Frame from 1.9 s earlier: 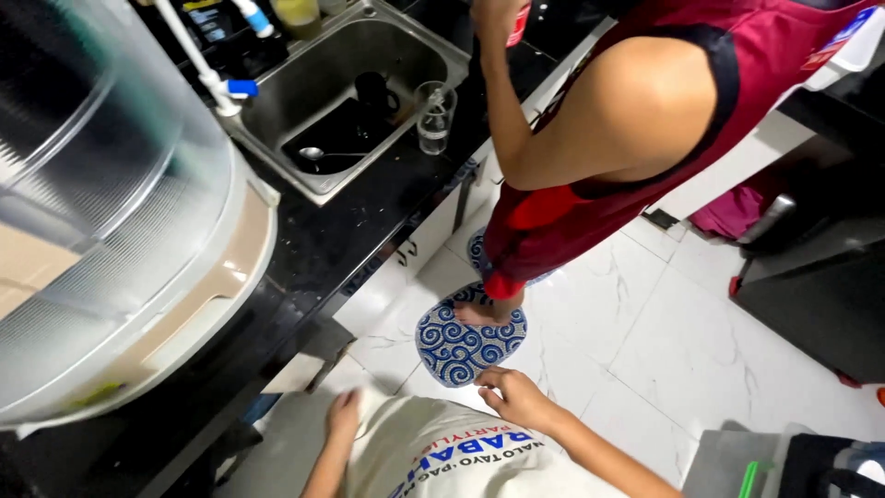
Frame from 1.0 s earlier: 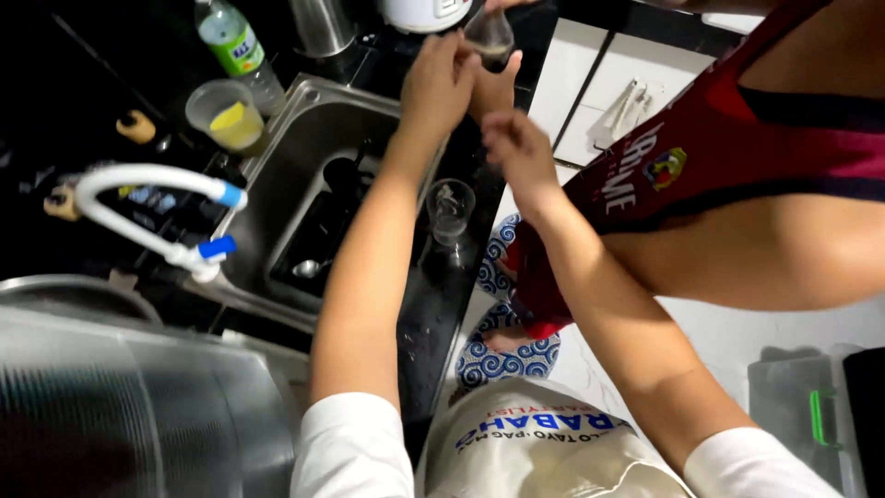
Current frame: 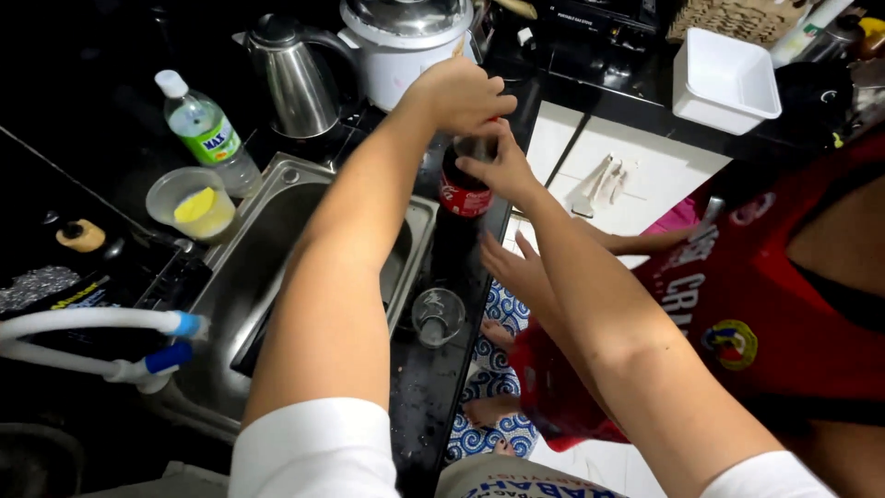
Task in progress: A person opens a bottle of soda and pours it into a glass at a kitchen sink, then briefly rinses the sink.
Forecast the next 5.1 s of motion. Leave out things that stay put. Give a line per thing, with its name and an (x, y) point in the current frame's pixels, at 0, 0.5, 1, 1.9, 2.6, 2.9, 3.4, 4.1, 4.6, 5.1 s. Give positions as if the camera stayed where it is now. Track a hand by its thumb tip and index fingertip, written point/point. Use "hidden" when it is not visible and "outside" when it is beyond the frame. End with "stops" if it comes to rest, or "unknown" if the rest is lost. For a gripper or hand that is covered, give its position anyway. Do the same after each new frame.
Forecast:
left hand: (505, 128)/(496, 102) (508, 117)/(476, 115) (506, 114)/(469, 119) (483, 107)/(465, 113) (494, 121)/(469, 103) (493, 116)/(466, 105) (495, 107)/(466, 106) (495, 104)/(462, 119) stops
right hand: (459, 160)/(473, 135) (458, 166)/(474, 119) (458, 168)/(478, 115) (454, 168)/(491, 101) (454, 169)/(469, 126) (454, 167)/(467, 128) (454, 168)/(470, 121) (453, 166)/(496, 100) stops

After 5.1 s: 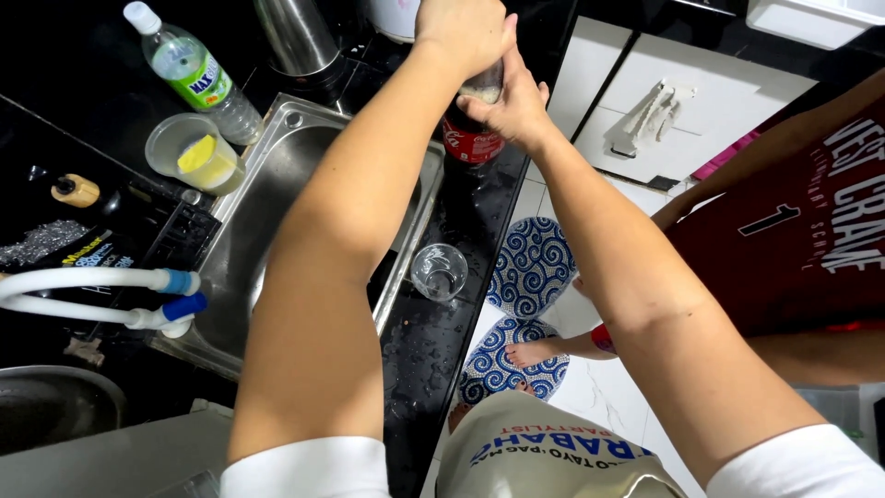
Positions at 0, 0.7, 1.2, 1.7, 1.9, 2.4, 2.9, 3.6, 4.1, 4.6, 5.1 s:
left hand: (514, 20)/(478, 40) (512, 13)/(481, 38) (509, 29)/(476, 17) (505, 38)/(476, 23) (509, 32)/(479, 24) (512, 23)/(471, 29) (511, 30)/(476, 21) (508, 35)/(478, 26) (484, 12)/(453, 29) (412, 102)/(394, 110) (367, 208)/(362, 220)
right hand: (461, 102)/(514, 15) (461, 101)/(512, 13) (461, 102)/(488, 56) (459, 102)/(487, 50) (461, 101)/(489, 51) (462, 100)/(492, 44) (462, 100)/(489, 53) (463, 99)/(491, 48) (462, 101)/(489, 54) stops

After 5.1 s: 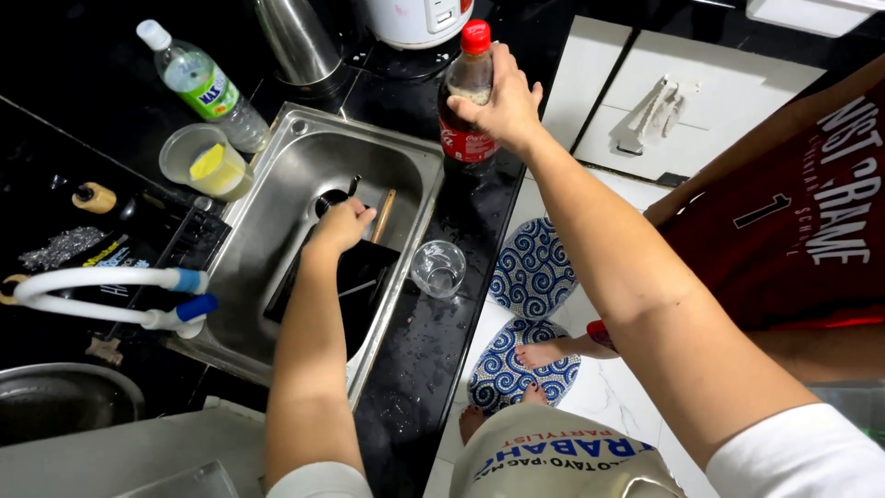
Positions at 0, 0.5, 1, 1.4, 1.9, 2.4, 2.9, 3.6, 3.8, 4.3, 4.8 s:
left hand: (370, 208)/(365, 220) (322, 231)/(284, 208) (347, 291)/(303, 274) (334, 302)/(347, 307) (333, 294)/(339, 307) (329, 300)/(327, 305) (333, 308)/(315, 306) (345, 310)/(313, 300) (341, 310)/(310, 300) (353, 232)/(312, 217) (484, 108)/(411, 69)
right hand: (454, 101)/(478, 54) (501, 133)/(547, 81) (537, 359)/(544, 354) (574, 399)/(582, 402) (557, 396)/(564, 397) (565, 401)/(571, 404) (565, 398)/(572, 403) (566, 393)/(573, 398) (566, 393)/(573, 398) (543, 313)/(550, 326) (524, 99)/(533, 119)

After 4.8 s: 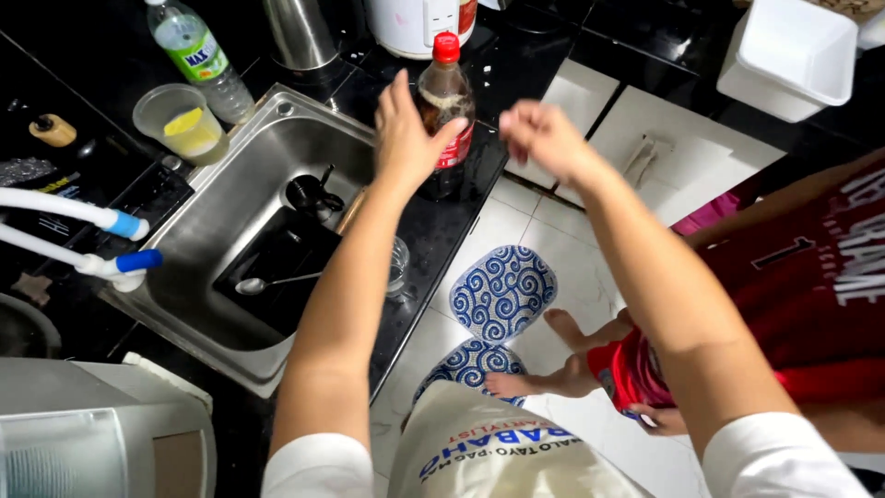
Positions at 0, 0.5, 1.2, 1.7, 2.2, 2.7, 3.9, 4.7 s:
red bottle cap: (447, 47) (447, 47) (447, 47) (447, 47) (447, 47) (447, 47) (427, 42) (435, 42)
left hand: (464, 120)/(401, 71) (474, 104)/(425, 61) (448, 111)/(415, 53) (467, 118)/(416, 70) stops
right hand: (500, 118)/(507, 139) (480, 32)/(482, 54) (492, 37)/(499, 55) (480, 50)/(486, 65) (476, 54)/(482, 70) (480, 58)/(486, 73) (406, 51)/(451, 51) (417, 63)/(457, 57)

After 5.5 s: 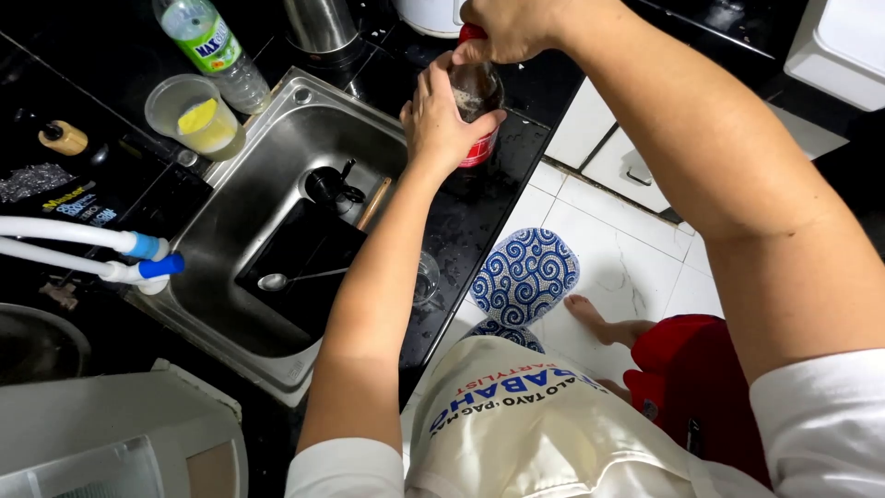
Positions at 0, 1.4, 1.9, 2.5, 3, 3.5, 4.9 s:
left hand: (504, 115)/(450, 60) (505, 116)/(450, 60) (504, 115)/(449, 56) (486, 126)/(432, 51) (356, 129)/(329, 108) (330, 186)/(306, 175) (336, 201)/(315, 194)
right hand: (454, 59)/(487, 37) (462, 60)/(482, 32) (458, 66)/(487, 31) (508, 59)/(504, 69) (466, 97)/(477, 43) (450, 69)/(456, 58) (454, 56)/(451, 51)

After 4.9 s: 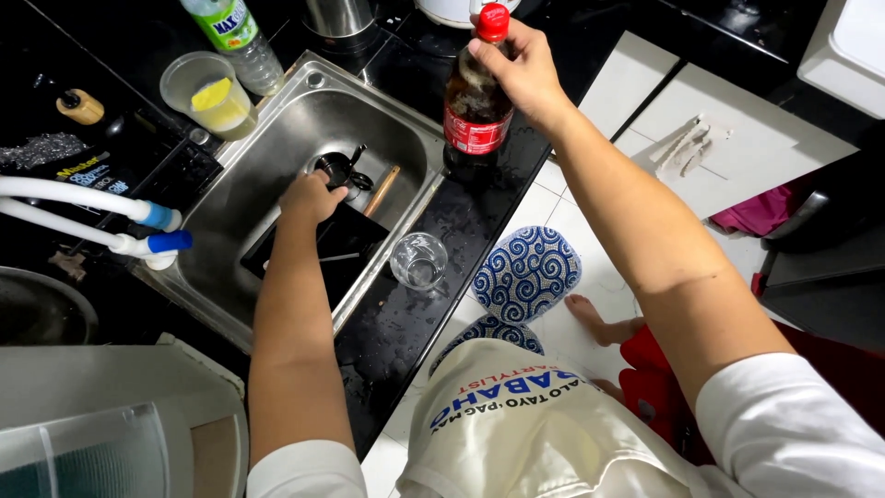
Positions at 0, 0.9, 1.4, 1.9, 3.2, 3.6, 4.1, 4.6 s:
left hand: (345, 186)/(324, 178) (357, 183)/(339, 173) (401, 104)/(393, 87) (456, 25)/outside (479, 48)/(509, 17) (481, 39)/(493, 26) (488, 34)/(490, 31) (503, 9)/(495, 30)

